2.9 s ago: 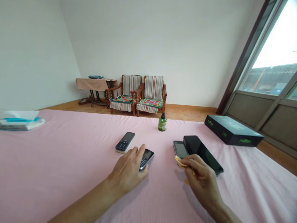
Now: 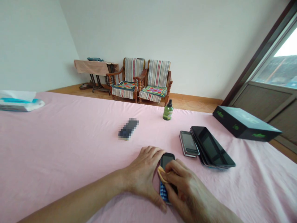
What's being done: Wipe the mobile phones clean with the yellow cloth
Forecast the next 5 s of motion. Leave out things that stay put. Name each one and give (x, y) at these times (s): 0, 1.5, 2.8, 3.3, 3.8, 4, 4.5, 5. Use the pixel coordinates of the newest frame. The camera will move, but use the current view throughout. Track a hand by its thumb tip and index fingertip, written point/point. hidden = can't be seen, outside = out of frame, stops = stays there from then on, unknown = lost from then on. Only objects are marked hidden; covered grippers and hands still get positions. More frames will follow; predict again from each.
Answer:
blue keypad mobile phone: (166, 173) (168, 181) (169, 177) (169, 177) (169, 177) (169, 178) (167, 174) (167, 172)
yellow cloth: (162, 174) (162, 158) (173, 156) (175, 186) (164, 151) (163, 154) (162, 177) (172, 168)
left hand: (170, 217)/(172, 157) (168, 212)/(165, 139) (169, 211)/(167, 145) (169, 214)/(170, 153) (169, 214)/(164, 139) (168, 213)/(165, 140) (168, 213)/(166, 140) (168, 202)/(164, 139)
right hand: (167, 184)/(160, 187) (166, 161)/(156, 158) (178, 163)/(168, 164) (183, 195)/(172, 201) (170, 156)/(159, 153) (169, 161)/(157, 156) (172, 189)/(159, 189) (178, 174)/(171, 181)

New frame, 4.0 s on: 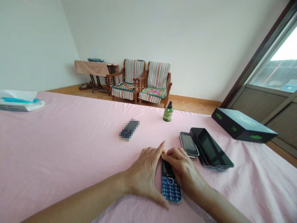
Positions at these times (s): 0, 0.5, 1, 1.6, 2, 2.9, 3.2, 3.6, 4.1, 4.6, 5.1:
blue keypad mobile phone: (170, 178) (168, 174) (167, 172) (167, 172) (165, 173) (168, 173) (168, 172) (168, 172) stops
yellow cloth: (164, 155) (163, 177) (172, 168) (174, 170) (166, 170) (172, 172) (173, 180) (180, 174) (173, 176) (170, 179) (166, 176)
left hand: (169, 212)/(166, 141) (169, 212)/(167, 141) (169, 202)/(165, 139) (169, 205)/(168, 151) (168, 204)/(169, 152) (169, 204)/(169, 152) (170, 205)/(169, 152) (170, 207)/(169, 152) (170, 205)/(170, 151) stops
right hand: (170, 161)/(157, 156) (173, 189)/(160, 189) (178, 174)/(171, 181) (179, 172)/(175, 180) (172, 177)/(166, 182) (178, 175)/(172, 184) (181, 180)/(174, 188) (184, 174)/(181, 182) (180, 180)/(174, 190) (180, 182)/(174, 192) (174, 184)/(164, 186)

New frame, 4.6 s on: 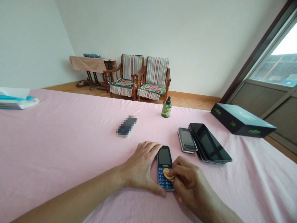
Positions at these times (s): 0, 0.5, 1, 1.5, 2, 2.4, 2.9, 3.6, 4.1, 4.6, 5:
yellow cloth: (168, 175) (164, 172) (163, 172) (167, 166) (163, 173) (175, 176) (165, 176) (169, 176) (178, 168) (170, 173) (164, 173)
left hand: (168, 201)/(167, 148) (166, 199)/(167, 149) (166, 199)/(168, 149) (167, 199)/(168, 149) (167, 199)/(168, 148) (167, 200)/(167, 147) (166, 199)/(167, 149) (167, 200)/(168, 148) (167, 192)/(164, 143) stops
right hand: (178, 178)/(171, 187) (172, 180)/(161, 182) (170, 180)/(160, 185) (175, 169)/(166, 176) (172, 176)/(161, 181) (181, 176)/(177, 190) (174, 181)/(164, 188) (176, 179)/(168, 187) (182, 169)/(176, 176) (176, 175)/(170, 185) (172, 177)/(165, 185)

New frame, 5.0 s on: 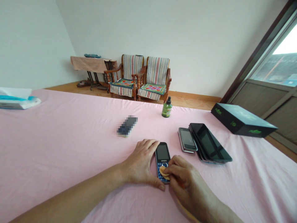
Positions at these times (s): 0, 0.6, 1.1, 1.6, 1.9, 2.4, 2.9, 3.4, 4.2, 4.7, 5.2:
yellow cloth: (164, 173) (159, 173) (168, 172) (178, 168) (175, 175) (168, 176) (162, 176) (160, 176) (174, 176) (167, 177) (159, 177)
right hand: (172, 176)/(165, 184) (167, 179)/(158, 183) (175, 174)/(168, 184) (183, 171)/(179, 179) (179, 172)/(176, 185) (177, 180)/(168, 188) (171, 181)/(162, 189) (170, 180)/(162, 186) (176, 174)/(174, 189) (175, 181)/(169, 191) (170, 183)/(160, 190)

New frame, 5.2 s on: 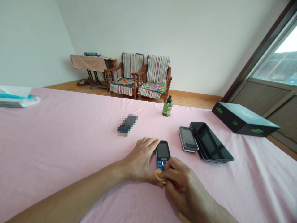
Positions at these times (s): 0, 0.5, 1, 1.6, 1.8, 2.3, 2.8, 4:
yellow cloth: (160, 177) (171, 176) (176, 177) (172, 175) (172, 176) (162, 178) (170, 178) (172, 175)
right hand: (170, 183)/(161, 189) (180, 179)/(173, 189) (184, 177)/(179, 189) (179, 178)/(169, 183) (178, 178)/(172, 189) (168, 183)/(159, 188) (175, 179)/(172, 190) (178, 179)/(175, 195)

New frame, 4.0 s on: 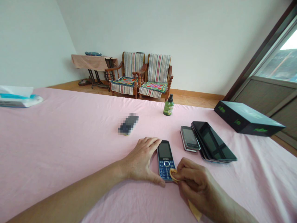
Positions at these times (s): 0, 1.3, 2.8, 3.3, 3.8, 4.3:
yellow cloth: (174, 175) (168, 180) (168, 168) (168, 169) (167, 170) (168, 182)
right hand: (179, 179)/(177, 195) (176, 189)/(169, 198) (170, 170)/(166, 178) (172, 170)/(164, 174) (174, 171)/(165, 178) (175, 180)/(166, 190)

